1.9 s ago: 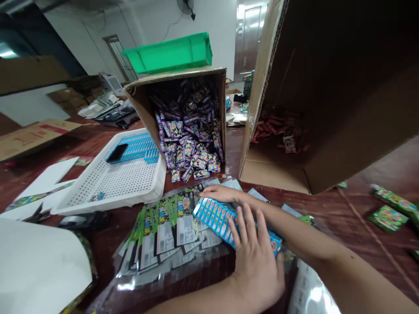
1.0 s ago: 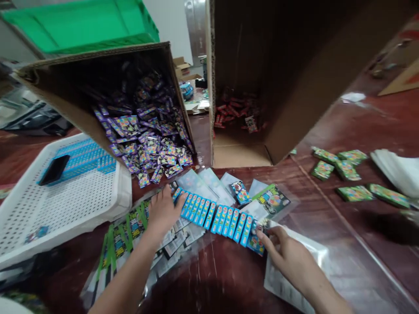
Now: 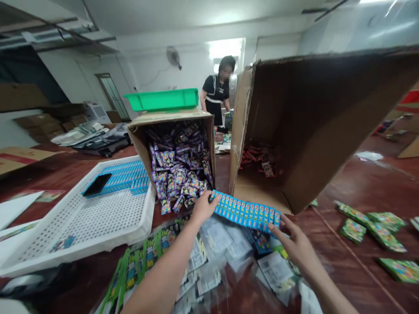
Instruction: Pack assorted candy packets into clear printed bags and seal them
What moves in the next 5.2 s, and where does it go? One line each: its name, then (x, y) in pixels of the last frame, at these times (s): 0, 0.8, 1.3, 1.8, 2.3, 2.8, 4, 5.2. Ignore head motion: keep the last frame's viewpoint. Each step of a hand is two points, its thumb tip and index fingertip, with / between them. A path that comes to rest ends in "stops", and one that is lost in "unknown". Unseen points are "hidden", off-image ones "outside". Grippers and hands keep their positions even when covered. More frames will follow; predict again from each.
row of blue candy boxes: (245, 214) (224, 218) (225, 215) stops
clear bag with green and black print: (178, 261) (178, 261) (178, 261) (178, 261) (182, 268) outside outside outside
blue candy box: hidden hidden hidden hidden (266, 285) (266, 285) (266, 285) (274, 279)
left hand: (217, 197)/(215, 196) (211, 208)/(202, 205) outside/(224, 279) (175, 259)/(156, 239) (156, 269)/(141, 247) (194, 291)/(200, 270) (224, 303)/(221, 297) outside/(265, 308)

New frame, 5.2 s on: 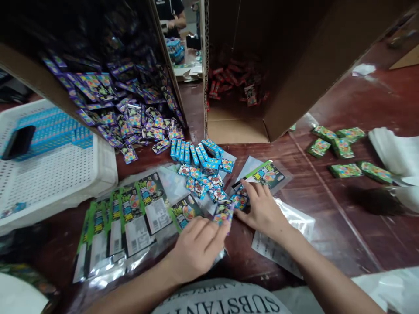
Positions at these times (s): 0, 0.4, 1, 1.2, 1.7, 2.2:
clear bag with green and black print: (191, 220) (191, 220) (191, 220) (191, 220) (191, 220) (196, 231)
purple candy packet: (223, 214) (244, 219) (257, 214) (258, 214) (258, 217) (251, 230)
blue candy box: (240, 200) (273, 215) (243, 211) (239, 212) (245, 220) (234, 236)
left hand: (217, 236)/(229, 224) (240, 233)/(258, 199) (237, 237)/(242, 184) (238, 225)/(247, 195) (247, 238)/(247, 202) (194, 286)/(212, 236)
right hand: (238, 207)/(241, 180) (274, 224)/(277, 203) (243, 235)/(251, 186) (253, 226)/(255, 190) (256, 231)/(251, 199) (250, 248)/(238, 208)

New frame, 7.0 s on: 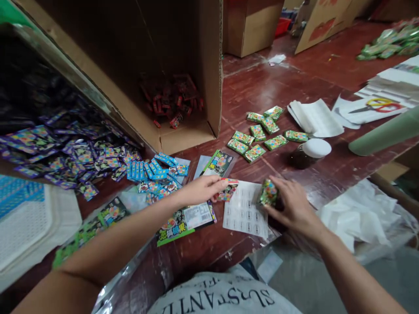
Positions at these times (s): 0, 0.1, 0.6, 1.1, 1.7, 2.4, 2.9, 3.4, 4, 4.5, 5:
clear bag with green and black print: (187, 222) (187, 222) (187, 222) (187, 222) (187, 222) (187, 222) (183, 232) (173, 245) (178, 244) (183, 228) (196, 246)
red candy packet: (227, 189) (225, 203) (206, 254) (206, 261) (205, 262) (205, 268) (221, 229) (192, 233) hidden hidden hidden
green candy packet: (268, 193) (266, 205) (229, 250) (229, 263) (225, 255) (220, 267) (238, 225) (203, 231) (201, 222) (192, 200) hidden
left hand: (227, 185)/(228, 188) (224, 199)/(226, 188) (208, 282)/(206, 234) (213, 281)/(210, 243) (215, 289)/(206, 240) (214, 294)/(199, 232) (190, 250)/(189, 213) (182, 259)/(177, 226) (185, 258)/(178, 224) (195, 236)/(172, 206) (188, 223)/(188, 214)
right hand: (263, 208)/(266, 181) (263, 220)/(265, 186) (229, 266)/(225, 225) (224, 269)/(222, 233) (227, 273)/(219, 235) (220, 280)/(200, 245) (237, 242)/(216, 206) (210, 253)/(190, 209) (211, 237)/(195, 213) (204, 222)/(195, 193) (206, 219)/(203, 208)

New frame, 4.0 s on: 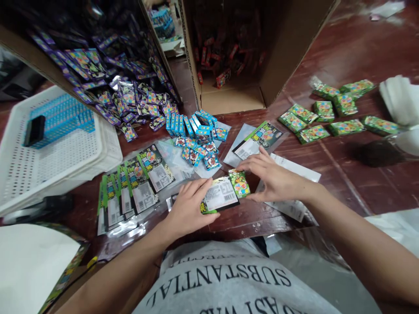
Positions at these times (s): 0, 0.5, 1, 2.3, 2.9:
clear bag with green and black print: (209, 197) (221, 183) (233, 201) (242, 198) (258, 202)
green candy packet: (240, 183) (235, 159) hidden hidden hidden
left hand: (214, 211)/(213, 180) (230, 195)/(213, 160) (226, 181)/(225, 174) (240, 176)/(238, 175) (268, 176)/(267, 176)
right hand: (248, 200)/(236, 174) (247, 183)/(245, 152) (247, 182)/(244, 171) (262, 176)/(256, 177) (276, 161)/(275, 164)

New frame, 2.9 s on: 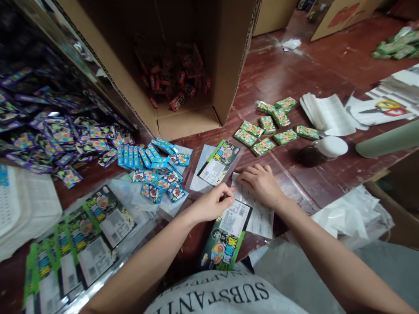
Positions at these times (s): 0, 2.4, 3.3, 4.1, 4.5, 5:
clear bag with green and black print: (227, 234) (227, 242) (201, 259) (199, 272) (176, 293) hidden
left hand: (233, 201)/(232, 201) (211, 211)/(209, 207) (204, 211)/(204, 211) (209, 218)/(209, 215) (196, 228)/(198, 219) outside
right hand: (238, 182)/(239, 184) (226, 210)/(224, 179) (221, 212)/(230, 171) (219, 221)/(222, 217) (208, 227)/(207, 220) outside

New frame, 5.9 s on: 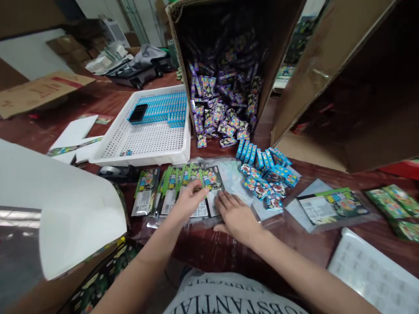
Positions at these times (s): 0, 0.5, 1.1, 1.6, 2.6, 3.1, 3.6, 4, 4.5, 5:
clear bag with green and black print: (213, 190) (234, 200) (294, 239) (278, 231) (244, 226) (245, 216) stops
purple candy packet: hidden hidden hidden (203, 140) (203, 140) (202, 137) (240, 189) (285, 239) (280, 239) (280, 239)
blue candy box: hidden hidden hidden hidden hidden (264, 189) (263, 191) (303, 252) (298, 256) (298, 256)
red candy packet: hidden hidden hidden hidden hidden hidden hidden hidden (323, 122) (353, 161)
green candy packet: hidden (418, 228) (418, 228) (418, 228) (418, 228) (418, 228) (418, 228) (418, 228) (408, 222) outside
left hand: (207, 187)/(201, 180) (238, 195)/(234, 187) (307, 229)/(306, 227) (287, 222)/(287, 222) (237, 213)/(231, 198) (210, 141)/(198, 134) (249, 182)/(244, 173) (299, 240)/(299, 229) (339, 151)/(339, 132) (353, 166)/(359, 152)
right hand: (215, 226)/(214, 199) (234, 245)/(234, 210) (311, 220)/(316, 213) (294, 211)/(297, 200) (253, 216)/(252, 214) (259, 193)/(260, 172) (279, 198)/(272, 187) (326, 249)/(313, 249) (392, 219)/(410, 212) outside

